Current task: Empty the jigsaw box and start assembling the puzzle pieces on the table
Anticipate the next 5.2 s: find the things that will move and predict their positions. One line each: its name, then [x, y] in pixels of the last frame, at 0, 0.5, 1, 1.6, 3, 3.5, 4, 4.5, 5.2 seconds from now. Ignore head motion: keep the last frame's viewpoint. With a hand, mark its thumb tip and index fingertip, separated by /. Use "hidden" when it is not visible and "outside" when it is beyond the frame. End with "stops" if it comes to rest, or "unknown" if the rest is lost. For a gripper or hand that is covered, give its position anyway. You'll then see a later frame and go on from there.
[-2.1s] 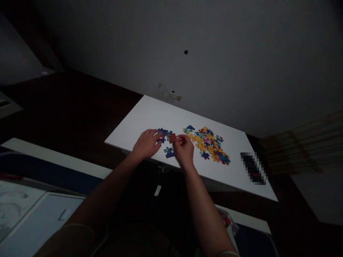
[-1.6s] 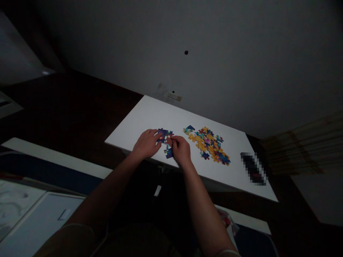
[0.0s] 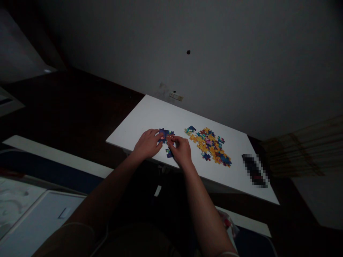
red puzzle piece: [170, 141] [172, 139] [172, 139] [174, 142] [172, 144] [172, 144] [173, 143] [182, 145] hidden
right hand: [169, 142]/[171, 141] [172, 140]/[175, 138] [177, 140]/[177, 135] [179, 139]/[180, 135] [180, 141]/[180, 137] [175, 145]/[173, 141] [176, 143]/[175, 141] [184, 150]/[178, 144] [171, 152]/[173, 145]

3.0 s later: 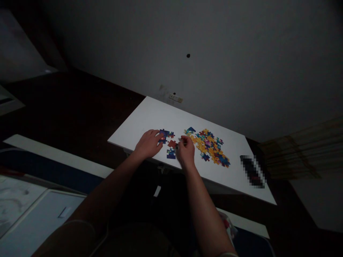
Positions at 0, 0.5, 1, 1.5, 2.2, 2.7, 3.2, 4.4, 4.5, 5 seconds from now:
red puzzle piece: [172, 144] [172, 145] [174, 144] [182, 145] hidden hidden [194, 145] stops
blue and green edge puzzle piece: [171, 153] [171, 153] [171, 153] [171, 153] [171, 153] [171, 153] [171, 153] [172, 144] [177, 143] [178, 144]
right hand: [180, 142]/[181, 138] [175, 146]/[174, 142] [176, 144]/[175, 142] [184, 150]/[178, 145] [171, 153]/[173, 146] [172, 152]/[173, 145] [203, 159]/[207, 152] [171, 148]/[173, 139] [177, 145]/[177, 139] [182, 143]/[181, 141]

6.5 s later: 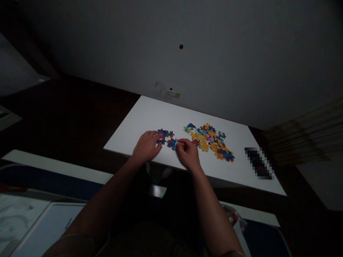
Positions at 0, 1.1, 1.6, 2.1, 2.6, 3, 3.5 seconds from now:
blue and green edge puzzle piece: [172, 143] [187, 143] [187, 143] [187, 143] hidden hidden hidden
blue and orange puzzle piece: hidden hidden [223, 153] [197, 146] [170, 139] stops
right hand: [177, 144]/[176, 143] [220, 154]/[216, 149] [218, 152]/[222, 150] unknown

